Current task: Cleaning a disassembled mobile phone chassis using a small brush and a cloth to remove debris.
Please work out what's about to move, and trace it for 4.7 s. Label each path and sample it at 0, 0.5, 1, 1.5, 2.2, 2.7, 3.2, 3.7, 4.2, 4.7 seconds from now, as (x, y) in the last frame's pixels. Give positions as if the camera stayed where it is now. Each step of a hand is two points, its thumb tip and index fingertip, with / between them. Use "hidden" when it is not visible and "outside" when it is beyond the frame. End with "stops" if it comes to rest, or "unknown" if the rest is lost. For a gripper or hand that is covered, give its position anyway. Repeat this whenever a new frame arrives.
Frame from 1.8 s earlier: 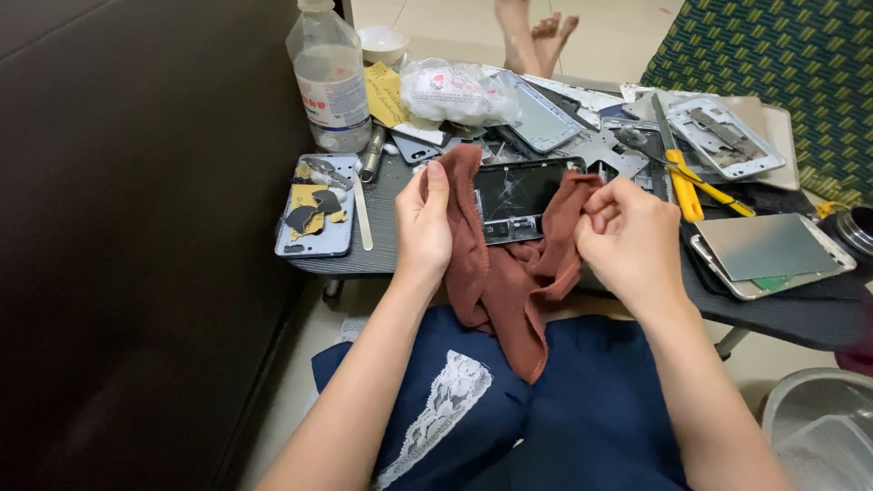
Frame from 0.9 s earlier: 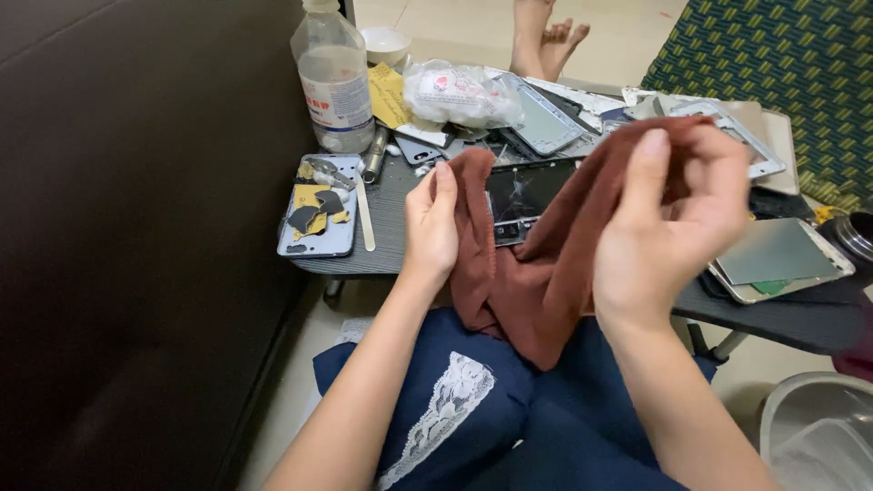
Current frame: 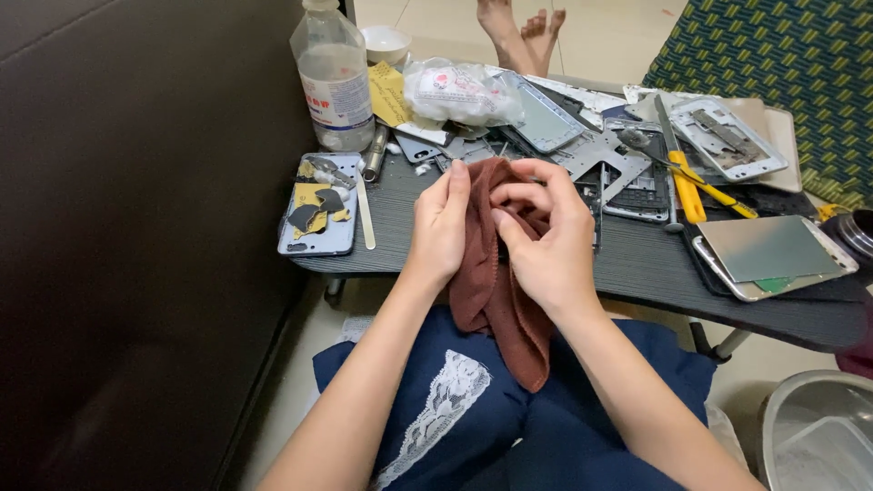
reddish-brown cloth: (496, 284) (500, 292) (500, 297) (501, 296) (521, 291) (487, 303) (534, 247) (516, 268) (521, 279) (520, 292)
black phone chassis: (525, 215) (554, 203) (558, 207) (552, 206) (535, 218) (565, 219) (505, 143) (532, 178) (537, 213) (503, 233)
left hand: (456, 161)/(493, 194) (464, 170)/(486, 209) (462, 174)/(477, 217) (465, 169)/(475, 216) (462, 176)/(479, 194) (473, 175)/(481, 211) (401, 153)/(437, 164) (434, 160)/(458, 159) (477, 198)/(443, 167) (407, 188)/(400, 144)
right hand: (498, 218)/(511, 168) (487, 248)/(484, 201) (500, 263)/(494, 239) (514, 262)/(506, 239) (635, 221)/(622, 208) (490, 224)/(475, 220) (685, 167)/(675, 163) (591, 170)/(578, 185) (559, 190)/(569, 196) (536, 224)/(587, 182)

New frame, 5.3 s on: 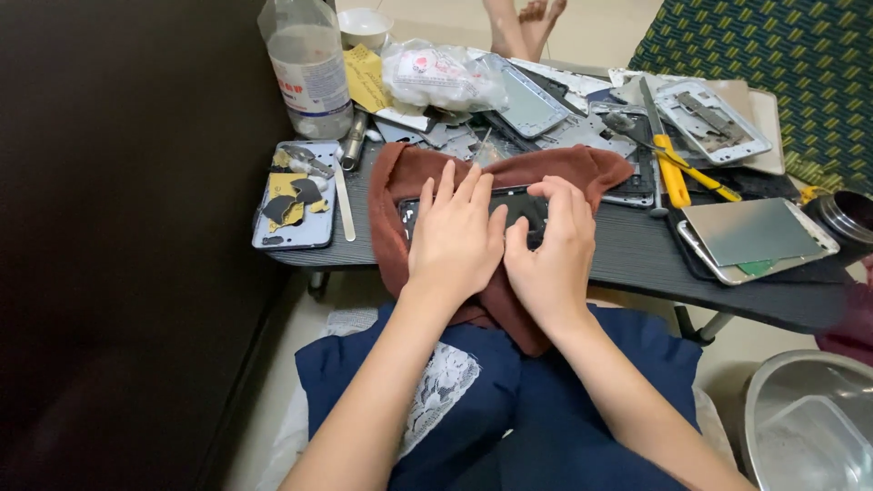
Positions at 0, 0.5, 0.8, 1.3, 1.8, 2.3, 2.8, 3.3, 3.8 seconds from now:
reddish-brown cloth: (498, 289) (498, 289) (519, 278) (471, 266) stops
black phone chassis: (502, 211) (502, 220) (502, 220) (472, 207) (468, 214) stops
small yellow-and-black sandpaper piece: (307, 191) (307, 191) (307, 191) (307, 191) (387, 187) (477, 182) (464, 188) (452, 187) (448, 200)
left hand: (504, 207)/(487, 178) (513, 205)/(495, 180) (509, 209)/(499, 189) (412, 157)/(401, 143) (307, 184)/(287, 156) (463, 176)/(474, 187) (434, 186)/(439, 173) (398, 174)/(401, 188) (400, 174)/(398, 194)
right hand: (524, 223)/(530, 192) (599, 182)/(591, 133) (601, 199)/(592, 183) (479, 196)/(478, 182) (456, 215)/(457, 203) (489, 161)/(489, 160) (463, 200)/(471, 182) (453, 191)/(458, 184) (454, 196)/(459, 196)

